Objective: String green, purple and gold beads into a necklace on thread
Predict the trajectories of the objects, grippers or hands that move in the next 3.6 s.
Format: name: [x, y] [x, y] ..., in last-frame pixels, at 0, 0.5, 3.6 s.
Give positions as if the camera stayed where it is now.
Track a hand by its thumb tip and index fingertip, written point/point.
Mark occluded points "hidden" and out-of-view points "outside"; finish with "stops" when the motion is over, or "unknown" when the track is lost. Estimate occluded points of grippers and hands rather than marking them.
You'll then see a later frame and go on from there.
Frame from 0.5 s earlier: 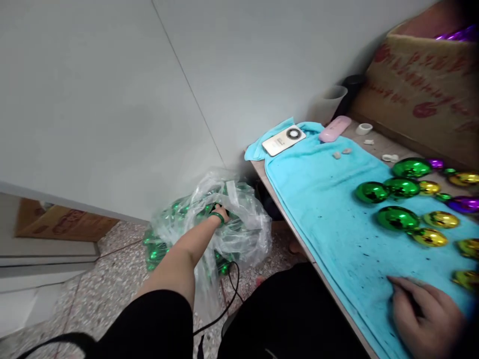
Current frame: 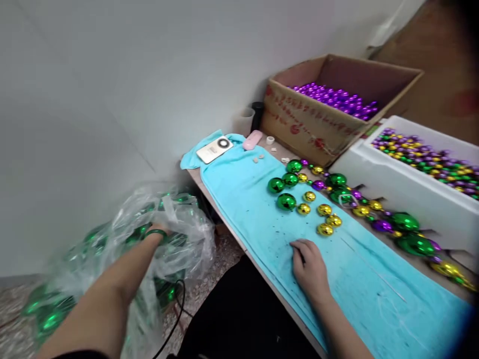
pair of large green beads: hidden [211, 229] [292, 208]

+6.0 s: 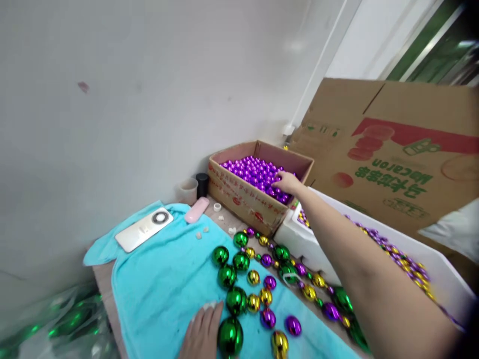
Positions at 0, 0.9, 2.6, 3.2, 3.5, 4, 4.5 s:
right hand: [271, 187]/[273, 181] [271, 283]/[274, 278] [338, 245]/[336, 244] [339, 237]/[339, 240] [340, 237]/[343, 239] [350, 233]/[353, 236] [357, 228]/[356, 232]

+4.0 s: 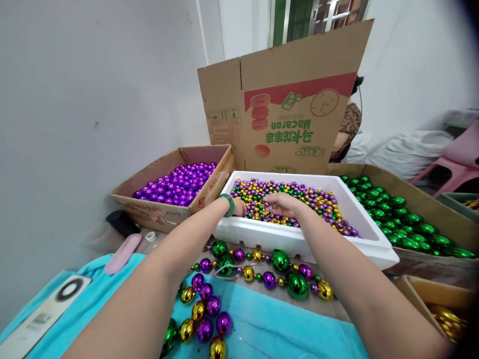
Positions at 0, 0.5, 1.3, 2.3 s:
handful of small purple beads: hidden [267, 205] [256, 316] [237, 344]
left hand: [243, 220]/[245, 219] [251, 193]/[253, 195] [250, 298]/[254, 275] outside
right hand: [262, 200]/[265, 201] [263, 194]/[262, 198] [243, 299]/[240, 290] [248, 356]/[235, 324]

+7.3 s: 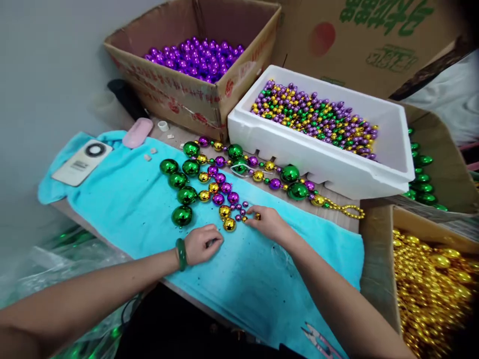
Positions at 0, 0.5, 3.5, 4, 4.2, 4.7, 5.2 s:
handful of small green beads: hidden hidden [358, 125] [346, 133] [341, 137] [324, 149] [257, 229]
right hand: [248, 223]/[245, 215] [252, 226]/[249, 208] [372, 112]/[357, 113] [341, 131]/[342, 131] unknown

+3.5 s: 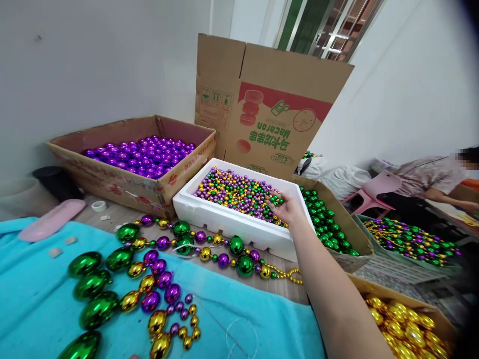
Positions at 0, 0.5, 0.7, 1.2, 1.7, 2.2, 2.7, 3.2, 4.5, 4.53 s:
handful of small green beads: [275, 201] [268, 210] [264, 215] [251, 229] [204, 338] [200, 342] stops
long needle with white thread: [225, 330] [225, 330] [225, 330] [225, 330] [225, 330] [225, 330] [225, 330] [225, 330] outside outside
right hand: [279, 194]/[272, 194] [267, 205]/[269, 204] unknown

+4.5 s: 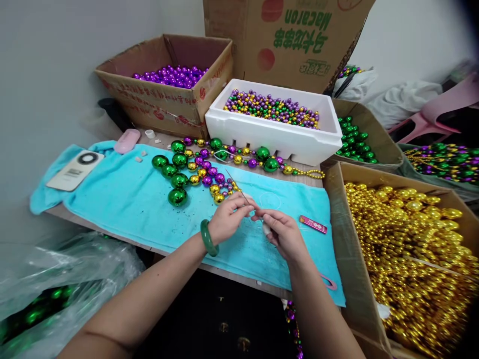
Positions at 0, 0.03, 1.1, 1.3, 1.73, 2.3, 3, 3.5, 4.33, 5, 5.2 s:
long needle with white thread: [243, 195] [243, 195] [257, 215] [255, 216] [254, 215] [247, 204] [253, 205] [253, 206] [255, 210] [259, 209] [257, 195]
small green bead: hidden hidden [226, 191] [224, 191] [221, 188] [261, 220] [267, 220] [265, 219] [265, 220] [264, 216] [272, 213]
large purple bead: hidden hidden hidden hidden hidden hidden [209, 171] [217, 179] [234, 189] [250, 199] [265, 204]
left hand: [252, 207]/[260, 210] [252, 206]/[259, 209] [223, 193]/[225, 186] [222, 193]/[223, 186] [223, 195]/[222, 186] [213, 189]/[213, 185] [213, 177]/[214, 171] [213, 177]/[220, 178] [233, 191]/[237, 180] [243, 201]/[250, 186] [237, 187]/[244, 186]
right hand: [263, 216]/[255, 213] [263, 216]/[255, 214] [275, 232]/[272, 231] [273, 233]/[270, 232] [271, 234]/[269, 233] [264, 226]/[264, 225] [271, 226]/[269, 226] [270, 226]/[268, 226] [268, 225]/[267, 226] [269, 221]/[267, 222] [274, 219]/[273, 219]

